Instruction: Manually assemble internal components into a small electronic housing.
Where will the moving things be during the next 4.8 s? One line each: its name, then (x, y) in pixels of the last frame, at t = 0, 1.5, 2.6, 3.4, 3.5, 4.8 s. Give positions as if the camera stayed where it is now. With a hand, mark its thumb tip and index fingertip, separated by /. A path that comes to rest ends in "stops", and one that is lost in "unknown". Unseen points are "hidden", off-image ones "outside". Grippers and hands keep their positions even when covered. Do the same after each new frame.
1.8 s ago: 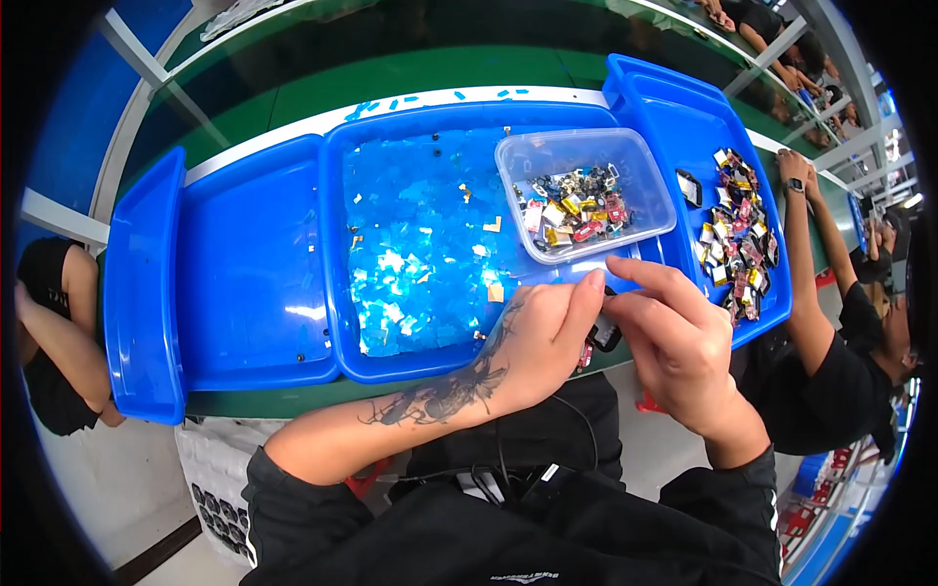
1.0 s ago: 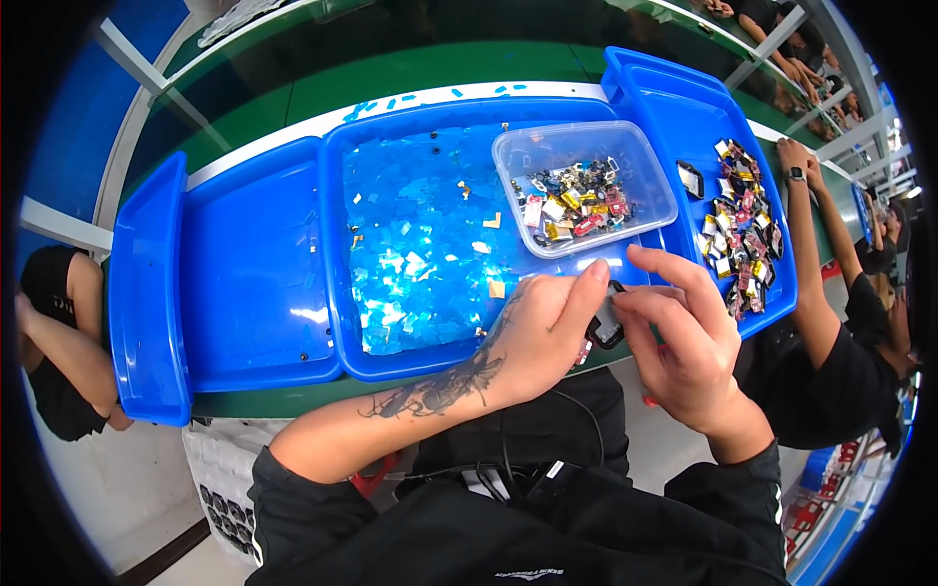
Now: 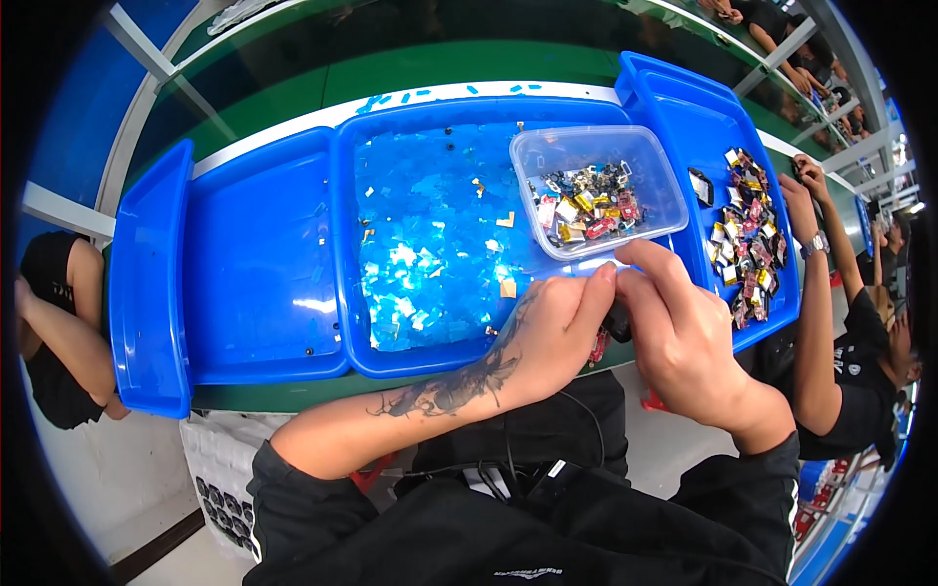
left hand: (608, 273)/(605, 304) (604, 264)/(602, 301) (606, 271)/(604, 306) (606, 258)/(600, 318) (605, 257)/(598, 319) (609, 275)/(594, 327)
right hand: (634, 301)/(632, 271) (629, 301)/(620, 270) (639, 308)/(631, 286) (636, 307)/(640, 295) stops

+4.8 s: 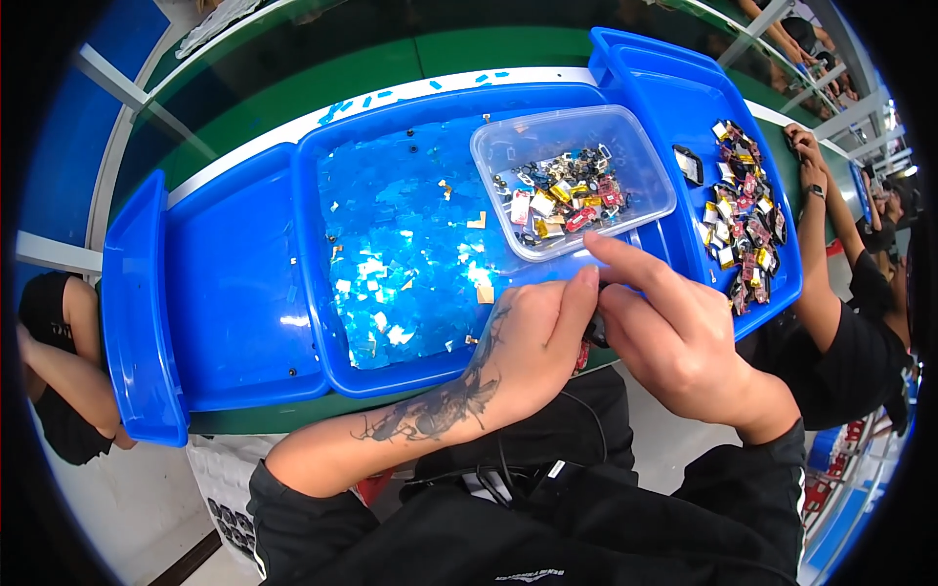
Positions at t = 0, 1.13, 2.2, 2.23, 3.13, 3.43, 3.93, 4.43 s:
left hand: (591, 271)/(582, 325) (590, 261)/(578, 318) (593, 270)/(589, 319) (595, 269)/(590, 320) (594, 269)/(590, 311) (595, 274)/(590, 314) (590, 273)/(589, 310) (591, 275)/(597, 304)
right hand: (625, 305)/(622, 292) (628, 307)/(636, 294) (615, 310)/(622, 304) (617, 311)/(624, 305) (631, 316)/(631, 304) (632, 310)/(638, 302) (618, 318)/(607, 282) (620, 318)/(626, 315)

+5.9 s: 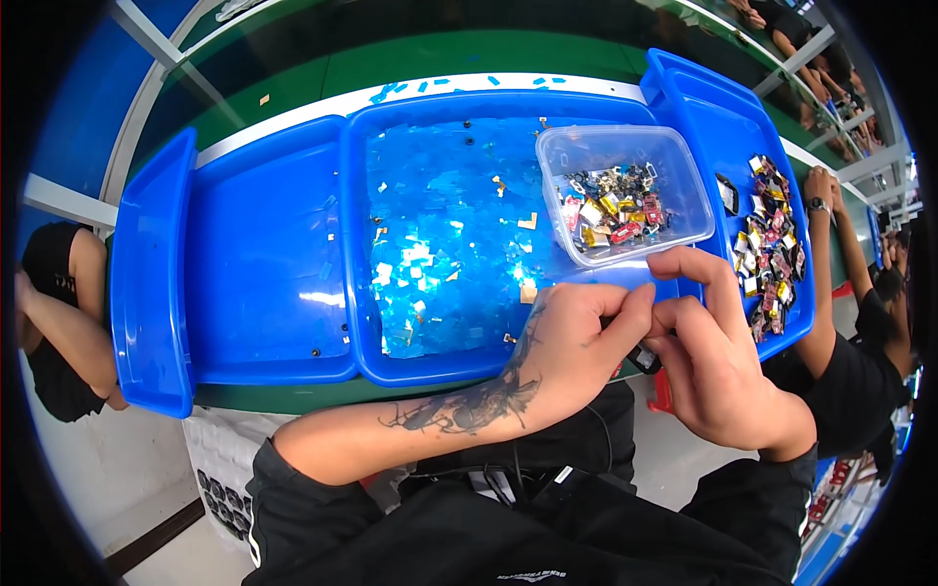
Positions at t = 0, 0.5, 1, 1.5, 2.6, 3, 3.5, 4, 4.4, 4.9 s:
black watch housing with attached red circuit board and battery: (643, 352) (653, 305) (650, 302) (655, 306) (657, 316) (680, 339) (615, 441) (642, 450) (591, 416) (603, 399)
left hand: (643, 292)/(635, 328) (633, 266)/(619, 328) (638, 268)/(634, 327) (645, 289)/(644, 318) (639, 324)/(654, 292) (671, 375)/(676, 332) (627, 415)/(660, 436) (652, 441)/(665, 428) (573, 397)/(578, 351) (583, 423)/(584, 381)
right hand: (664, 340)/(665, 329) (685, 317)/(685, 314) (656, 324)/(668, 312) (662, 322)/(674, 316) (682, 321)/(693, 285) (710, 343)/(712, 329) (658, 412)/(654, 362) (634, 433)/(638, 406) (699, 441)/(677, 423) (614, 438)/(624, 419)

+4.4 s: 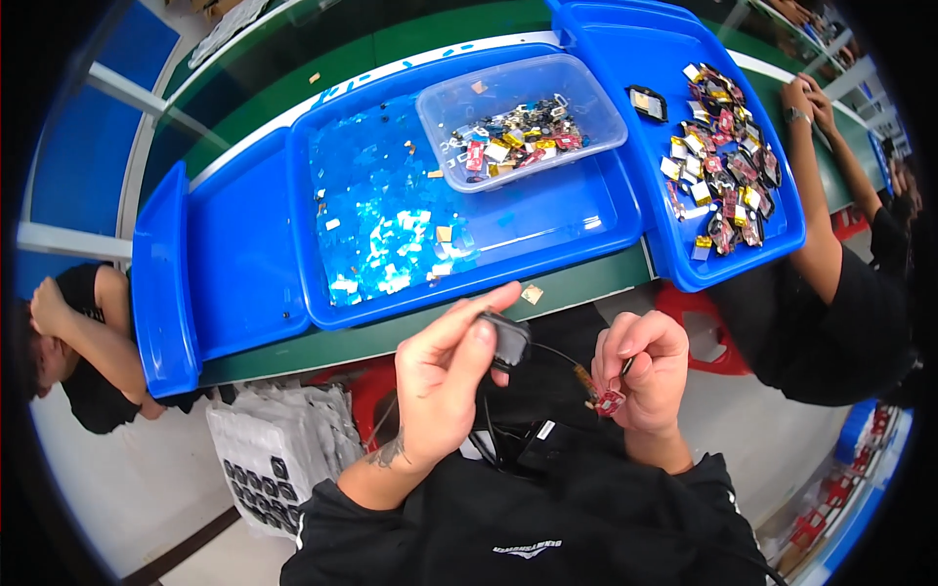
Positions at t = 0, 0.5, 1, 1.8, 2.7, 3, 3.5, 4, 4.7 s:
black watch housing with attached red circuit board and battery: (506, 343) (540, 332) (533, 328) (539, 360) (519, 333) (512, 320) (522, 353) (538, 339) (535, 335)
left hand: (481, 322)/(494, 281) (518, 358)/(521, 317) (520, 366)/(516, 313) (520, 389)/(516, 338) (495, 365)/(481, 297) (515, 362)/(525, 325) (513, 383)/(516, 360) (523, 373)/(529, 361) (519, 367)/(519, 315)
right hand: (644, 369)/(621, 352) (557, 374)/(557, 350) (542, 347)/(540, 337) (544, 354)/(578, 337) (556, 372)/(564, 339) (558, 366)/(562, 342) (564, 359)/(573, 352) (548, 370)/(560, 319) (552, 354)/(585, 304)

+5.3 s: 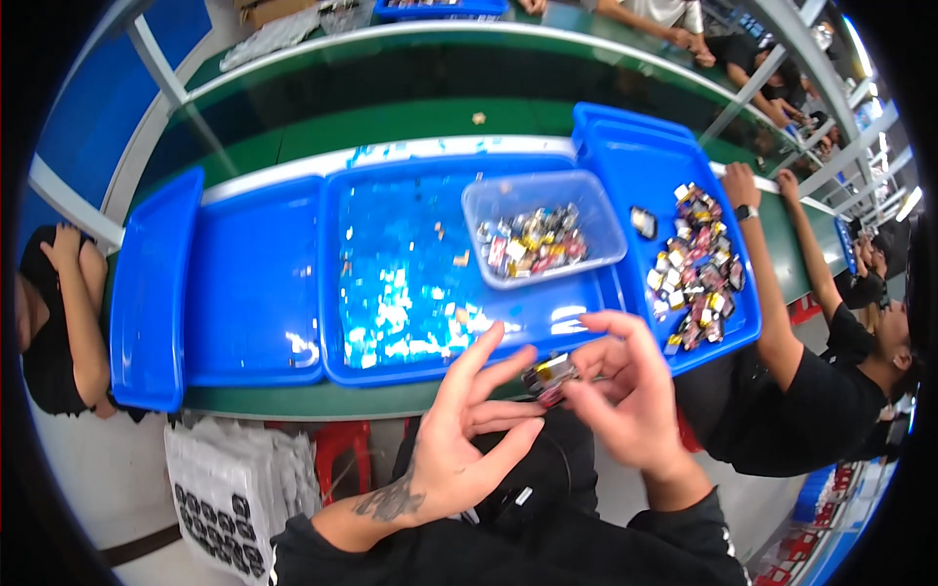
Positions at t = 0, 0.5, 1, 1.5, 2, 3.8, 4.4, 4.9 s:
black watch housing with attached red circuit board and battery: (551, 377) (503, 101) (520, 111) (520, 111) (520, 111) (520, 111) (520, 111) hidden
black square watch housing with screen: (643, 223) (643, 223) (643, 223) (655, 227) (499, 300) (262, 293) stops
red circuit board with yellow-taped battery: hidden hidden hidden hidden hidden (612, 362) (592, 372) (561, 361)
right hand: (571, 388)/(589, 322) (503, 109)/(520, 97) (590, 58)/(589, 70) (659, 226)/(664, 220) (525, 286)/(530, 275) (652, 326)/(640, 320) (615, 337)/(600, 323) (580, 354)/(565, 328)

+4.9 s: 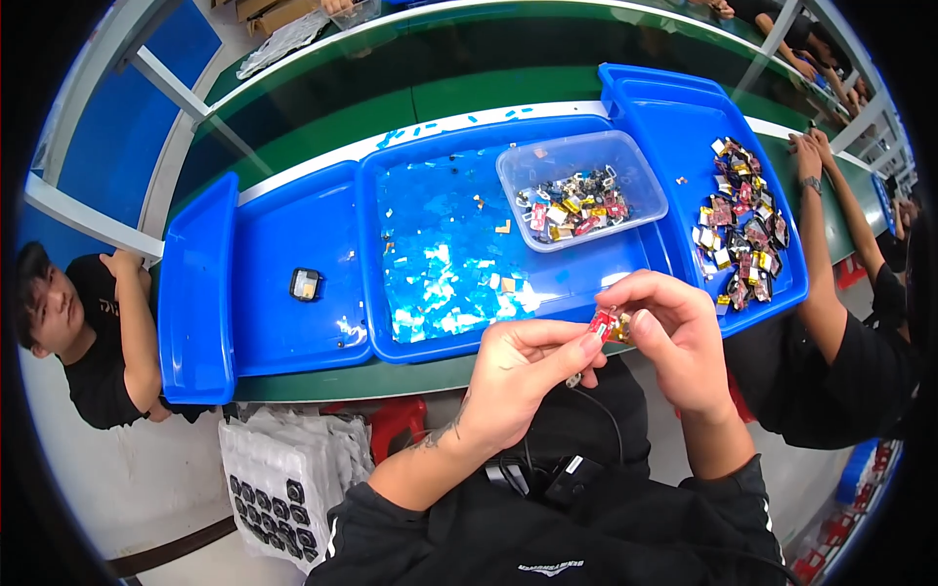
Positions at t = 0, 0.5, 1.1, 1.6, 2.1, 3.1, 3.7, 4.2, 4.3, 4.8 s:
black square watch housing with screen: (305, 284) (305, 284) (305, 284) (299, 281) (366, 302) (595, 349) (587, 355) (590, 369) (596, 377) (597, 387)
red circuit board with yellow-taped battery: (605, 325) (601, 326) (574, 377) (567, 394) (571, 372) (649, 363) (603, 384) (629, 401) (644, 400) (615, 421)
left hand: (589, 340)/(602, 334) (573, 358)/(586, 355) (565, 397)/(563, 364) (311, 281)/(293, 269) (382, 314)/(387, 280) (566, 388)/(590, 320) (571, 402)/(576, 315) (570, 409)/(584, 335) (583, 419)/(589, 338) (582, 422)/(599, 344)
right hand: (624, 317)/(606, 291) (616, 311)/(606, 294) (571, 403)/(574, 364) (568, 386)/(563, 373) (558, 380)/(543, 386) (605, 354)/(615, 333) (604, 355)/(607, 334) (608, 370)/(612, 353) (607, 371)/(619, 350) (600, 375)/(609, 367)

